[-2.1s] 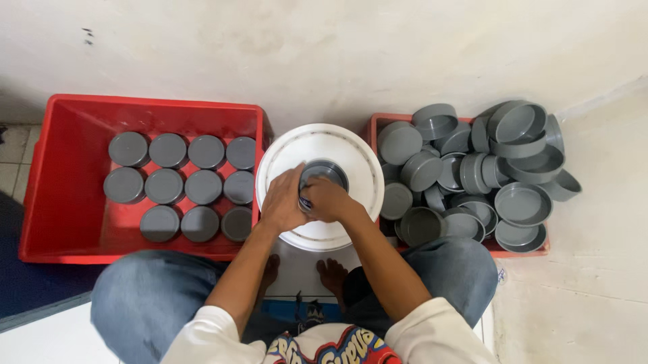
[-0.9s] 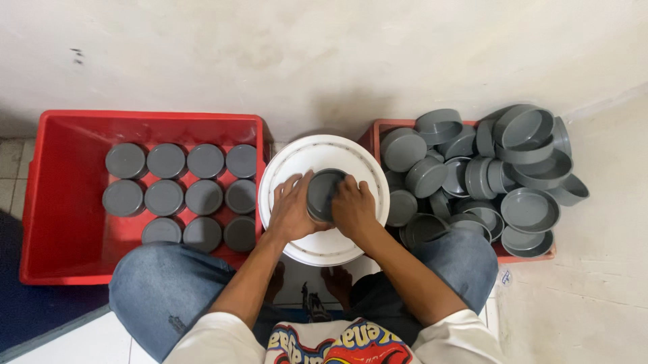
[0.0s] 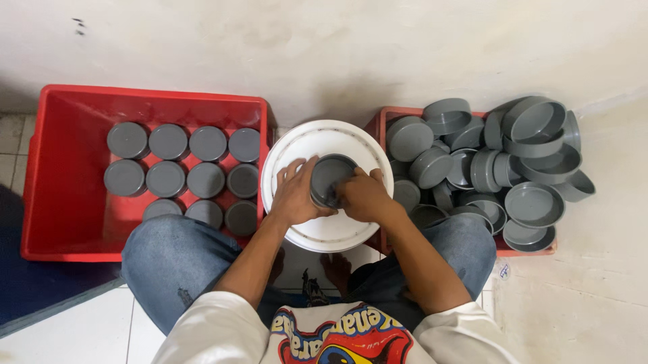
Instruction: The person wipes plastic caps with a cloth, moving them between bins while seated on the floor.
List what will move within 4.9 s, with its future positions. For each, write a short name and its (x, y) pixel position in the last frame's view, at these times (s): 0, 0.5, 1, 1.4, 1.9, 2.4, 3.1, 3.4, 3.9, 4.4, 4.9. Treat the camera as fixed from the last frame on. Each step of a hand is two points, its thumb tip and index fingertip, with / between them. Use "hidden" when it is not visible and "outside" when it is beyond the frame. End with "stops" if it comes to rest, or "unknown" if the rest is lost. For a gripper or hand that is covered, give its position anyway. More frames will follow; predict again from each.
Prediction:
purple-gray cloth: (336, 194) (346, 170) (342, 164) (333, 182) (330, 184) (349, 162) (332, 180) (379, 168) (340, 166) (357, 154) (351, 157)
left hand: (337, 212)/(317, 158) (347, 205)/(321, 151) (327, 164)/(331, 171) (321, 187)/(315, 142) (333, 208)/(321, 147) (337, 208)/(324, 157) (336, 211)/(321, 151) (345, 209)/(341, 174) (330, 174)/(343, 166) (336, 180)/(337, 188) (331, 182)/(334, 190)
right hand: (345, 204)/(345, 204) (361, 159)/(357, 163) (345, 178)/(343, 157) (351, 199)/(340, 193) (324, 232)/(326, 206) (345, 189)/(348, 178) (346, 194)/(341, 196) (406, 158)/(392, 154) (358, 186)/(342, 178) (371, 160)/(357, 162) (351, 162)/(349, 146)

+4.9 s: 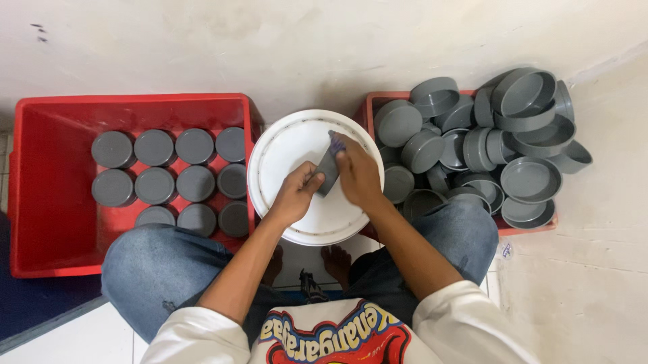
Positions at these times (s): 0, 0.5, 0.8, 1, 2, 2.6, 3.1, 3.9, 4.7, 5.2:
gray plastic cap: (328, 169) (329, 158) (328, 158) (330, 149) (330, 129) (326, 160) (322, 164) (325, 166) stops
purple-gray cloth: (336, 145) (346, 134) (338, 132) (351, 144) (331, 173) (356, 150) (335, 160) (334, 162) (338, 173) (314, 155)
left hand: (319, 173)/(324, 181) (314, 156)/(325, 167) (314, 153)/(322, 164) (306, 148)/(314, 160) (320, 147)/(322, 159) (300, 158)/(308, 161) (293, 171)/(291, 165) (323, 196)/(288, 144) (323, 195)/(292, 145) (309, 193)/(292, 147)
right hand: (337, 149)/(334, 133) (351, 140)/(346, 155) (345, 150)/(335, 120) (353, 121)/(338, 118) (337, 160)/(328, 171) (357, 155)/(354, 150) (342, 172)/(336, 161) (325, 199)/(318, 180) (322, 214)/(325, 189) (299, 197)/(299, 165)

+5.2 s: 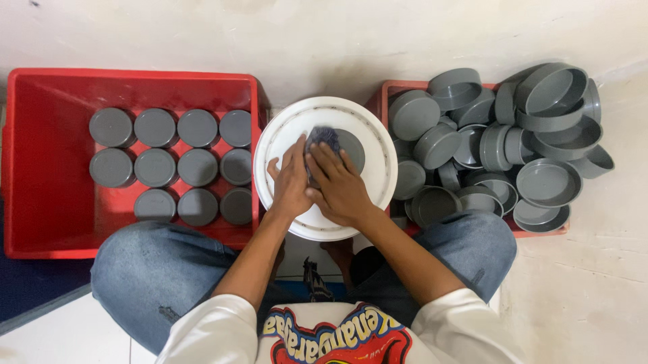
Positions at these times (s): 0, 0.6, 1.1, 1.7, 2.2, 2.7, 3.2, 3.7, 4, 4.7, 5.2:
gray plastic cap: (337, 158) (334, 160) (334, 158) (334, 158) (336, 157) (336, 160) (336, 158) (337, 157) (335, 158) (328, 153) (321, 159)
purple-gray cloth: (323, 147) (338, 133) (363, 149) (350, 155) (329, 151) (336, 136) (356, 146) (335, 152) (360, 142) (362, 176) hidden
left hand: (315, 186)/(300, 136) (323, 182)/(305, 139) (331, 188)/(306, 138) (330, 189)/(303, 137) (320, 183)/(307, 141) (320, 184)/(307, 144) (330, 189)/(309, 143) (329, 190)/(316, 139) (338, 195)/(318, 141) (300, 160)/(292, 130) (308, 190)/(300, 142)
right hand: (305, 190)/(306, 156) (313, 178)/(318, 143) (332, 192)/(344, 158) (324, 203)/(334, 168) (309, 204)/(311, 166) (311, 182)/(317, 146) (325, 188)/(338, 155) (333, 187)/(324, 172) (361, 157)/(354, 141) (365, 179)/(359, 176) (345, 187)/(342, 168)

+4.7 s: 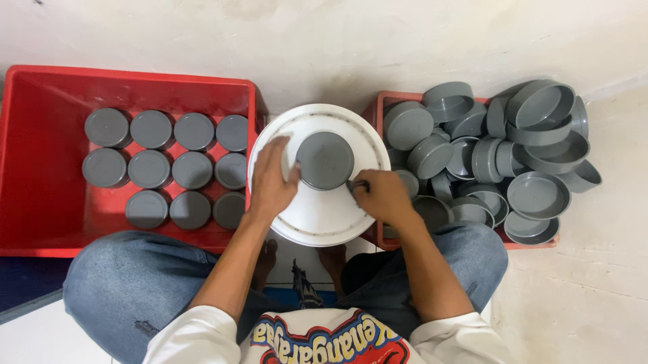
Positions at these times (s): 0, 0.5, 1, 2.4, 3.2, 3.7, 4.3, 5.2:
gray plastic cap: (325, 161) (317, 167) (314, 173) (307, 171) (300, 168) (294, 164) (122, 152) (74, 203)
purple-gray cloth: (357, 186) hidden hidden (388, 171) stops
left hand: (297, 167)/(290, 137) (304, 197)/(298, 149) (305, 205)/(296, 152) (309, 202)/(284, 158) (306, 199)/(281, 155) (297, 194)/(280, 153) (155, 187)/(106, 159) (95, 208)/(100, 223)
right hand: (360, 188)/(355, 185) (340, 196)/(338, 176) (330, 205)/(328, 171) (330, 202)/(328, 175) (324, 197)/(324, 169) (317, 191)/(318, 152) (179, 174)/(153, 138) (109, 213)/(86, 193)

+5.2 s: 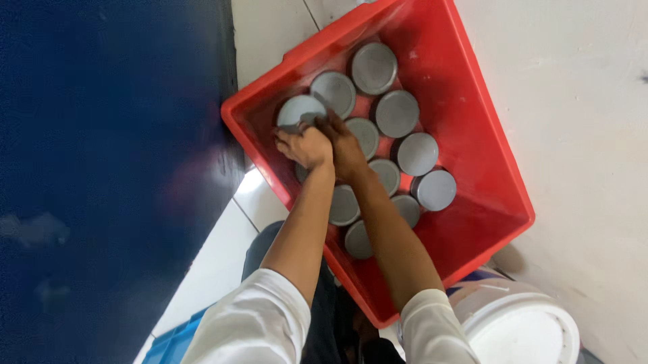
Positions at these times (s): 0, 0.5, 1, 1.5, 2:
gray plastic cap: (302, 117) (288, 118) (290, 120) (293, 128) (293, 128)
left hand: (297, 125)/(277, 130) (283, 129)/(274, 132) (293, 126)/(296, 129) (343, 143)/(332, 142) (468, 232)/(449, 202)
right hand: (310, 153)/(314, 117) (305, 137)/(314, 110) (322, 176)/(313, 130) (350, 205)/(360, 175) (431, 240)/(458, 210)

